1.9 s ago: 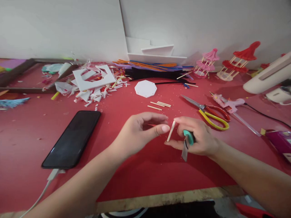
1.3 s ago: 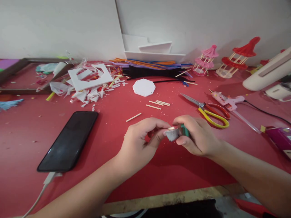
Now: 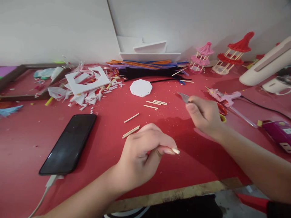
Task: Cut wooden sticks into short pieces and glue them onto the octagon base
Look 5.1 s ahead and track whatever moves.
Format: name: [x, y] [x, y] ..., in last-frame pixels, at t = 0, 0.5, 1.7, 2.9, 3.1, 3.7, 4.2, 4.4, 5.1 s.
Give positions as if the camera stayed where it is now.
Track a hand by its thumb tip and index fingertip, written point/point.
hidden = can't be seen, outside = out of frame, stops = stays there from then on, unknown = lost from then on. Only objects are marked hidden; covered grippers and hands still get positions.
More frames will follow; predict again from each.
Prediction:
teal-handled utility knife: [188, 100] [170, 133] [170, 135] [179, 116] [192, 128] [172, 134] stops
short wooden stick: [175, 151] hidden [164, 131] [166, 137] [165, 127] [164, 126] [165, 129] stops
left hand: [165, 142]/[173, 153] [152, 132]/[164, 132] [151, 131]/[161, 135] [159, 132]/[166, 138] [164, 130]/[166, 132] [164, 132]/[165, 130] [159, 133]/[164, 132] [159, 132]/[164, 133] [159, 131]/[165, 135]
right hand: [184, 109]/[193, 118] [169, 139]/[178, 139] [166, 141]/[181, 142] [176, 122]/[184, 128] [177, 149]/[180, 125] [173, 139]/[173, 135] [171, 139]/[174, 137] stops

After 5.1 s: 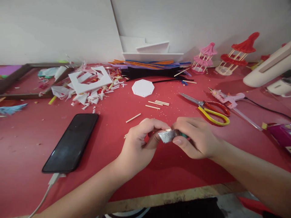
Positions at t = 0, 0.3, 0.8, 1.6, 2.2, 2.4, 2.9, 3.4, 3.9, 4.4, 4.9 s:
teal-handled utility knife: [173, 134] [173, 135] [174, 137] [173, 141] [175, 128] [182, 129] [172, 136] [172, 137] [171, 137] [171, 139] [182, 110]
short wooden stick: [168, 130] [168, 130] [168, 132] [170, 135] [169, 137] [166, 133] [167, 131] [168, 131] [168, 131] [169, 132] [175, 145]
left hand: [161, 132]/[167, 135] [162, 133]/[168, 135] [161, 134]/[169, 136] [162, 134]/[168, 140] [163, 137]/[171, 146] [163, 132]/[169, 141] [155, 135]/[166, 136] [157, 136]/[168, 138] [156, 136]/[168, 138] [159, 136]/[169, 140] [169, 140]/[176, 153]
right hand: [173, 141]/[177, 139] [173, 141]/[178, 139] [174, 143]/[180, 142] [172, 148]/[185, 145] [178, 130]/[187, 133] [184, 129]/[189, 133] [171, 141]/[183, 142] [173, 141]/[184, 143] [171, 141]/[184, 143] [172, 142]/[185, 143] [182, 114]/[190, 124]

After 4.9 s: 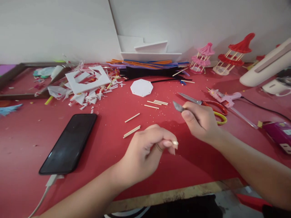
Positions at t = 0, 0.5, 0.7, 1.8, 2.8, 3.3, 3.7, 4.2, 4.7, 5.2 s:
teal-handled utility knife: [181, 109] [182, 144] [182, 145] [185, 137] [163, 101] [163, 97] [176, 122] [186, 134] [188, 144] [189, 143]
short wooden stick: [175, 144] [165, 134] [165, 135] [135, 124] [134, 127] stops
short wooden stick: [132, 117] [132, 117] [132, 117] [132, 117] [138, 111] [136, 110] [157, 135] [163, 135] [165, 139] [166, 141]
short wooden stick: [151, 107] [151, 107] [151, 107] [151, 107] [151, 107] [152, 102] [159, 133] [166, 135] [168, 142] [168, 141]
left hand: [169, 139]/[176, 152] [170, 127]/[169, 132] [170, 129]/[170, 132] [136, 123]/[134, 123] [140, 108]/[139, 107] [140, 103]/[136, 107] [164, 128]/[160, 127] [174, 134]/[163, 126] [175, 138]/[165, 130] [176, 141]/[167, 130]
right hand: [182, 113]/[189, 123] [166, 145]/[165, 120] [165, 148]/[164, 123] [171, 137]/[169, 121] [163, 106]/[164, 106] [158, 103]/[160, 105] [175, 125]/[169, 129] [169, 154]/[168, 117] [171, 162]/[167, 125] [170, 161]/[169, 120]

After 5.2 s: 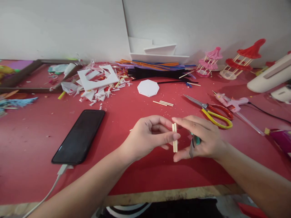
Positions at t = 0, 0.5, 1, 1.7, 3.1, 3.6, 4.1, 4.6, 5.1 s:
teal-handled utility knife: [194, 143] [197, 142] [198, 144] [196, 147] [182, 129] [179, 135] [179, 136] stops
short wooden stick: [174, 138] [173, 138] [174, 140] [140, 108] [135, 113] stops
short wooden stick: [176, 137] [176, 138] [177, 139] [176, 138] [167, 121] [174, 129] [176, 130] stops
left hand: [181, 140]/[172, 129] [182, 137]/[172, 130] [185, 140]/[173, 132] [141, 109]/[142, 109] [167, 122]/[166, 124] [168, 132]/[175, 131] [171, 132]/[177, 133] [175, 132]/[178, 134] [174, 133]/[178, 137]
right hand: [174, 160]/[175, 119] [175, 156]/[174, 124] [175, 157]/[175, 126] [175, 152]/[176, 123] [182, 135]/[179, 130] [178, 140]/[181, 137] [178, 141]/[184, 140] [178, 142]/[185, 141] [179, 143]/[185, 142]

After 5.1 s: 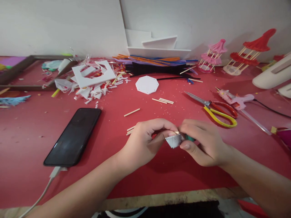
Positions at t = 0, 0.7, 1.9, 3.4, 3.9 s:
teal-handled utility knife: [180, 139] [200, 101] [178, 138] stops
short wooden stick: [177, 133] [173, 138] [175, 132] [172, 129] [175, 132]
left hand: [174, 133]/[179, 138] [168, 135]/[173, 144] [167, 133]/[175, 139] [166, 131]/[173, 132] [165, 134]/[176, 138]
right hand: [180, 145]/[186, 144] [200, 110]/[199, 118] [177, 146]/[187, 146] [179, 142]/[184, 142] [178, 145]/[189, 145]

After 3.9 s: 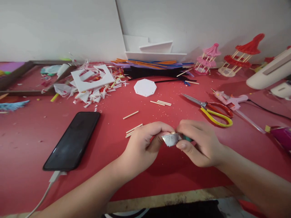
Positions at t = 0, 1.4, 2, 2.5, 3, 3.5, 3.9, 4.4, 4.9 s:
teal-handled utility knife: [177, 139] [177, 143] [188, 124] [177, 139] [176, 139] [177, 141] [177, 141] [178, 129] [178, 141]
short wooden stick: [173, 133] [174, 138] [168, 132] [172, 132] [172, 134] [173, 135] [173, 135] [179, 146] [171, 134]
left hand: [163, 136]/[174, 139] [167, 137]/[171, 149] [167, 132]/[170, 145] [165, 135]/[170, 136] [159, 143]/[173, 139] [159, 142]/[171, 140] [163, 139]/[171, 140] [170, 143]/[175, 152] [162, 137]/[170, 139]
right hand: [176, 146]/[186, 146] [175, 149]/[189, 151] [188, 125]/[193, 132] [176, 146]/[182, 146] [175, 145]/[179, 147] [176, 147]/[182, 148] [175, 149]/[184, 149] [178, 135]/[184, 139] [177, 147]/[180, 146]

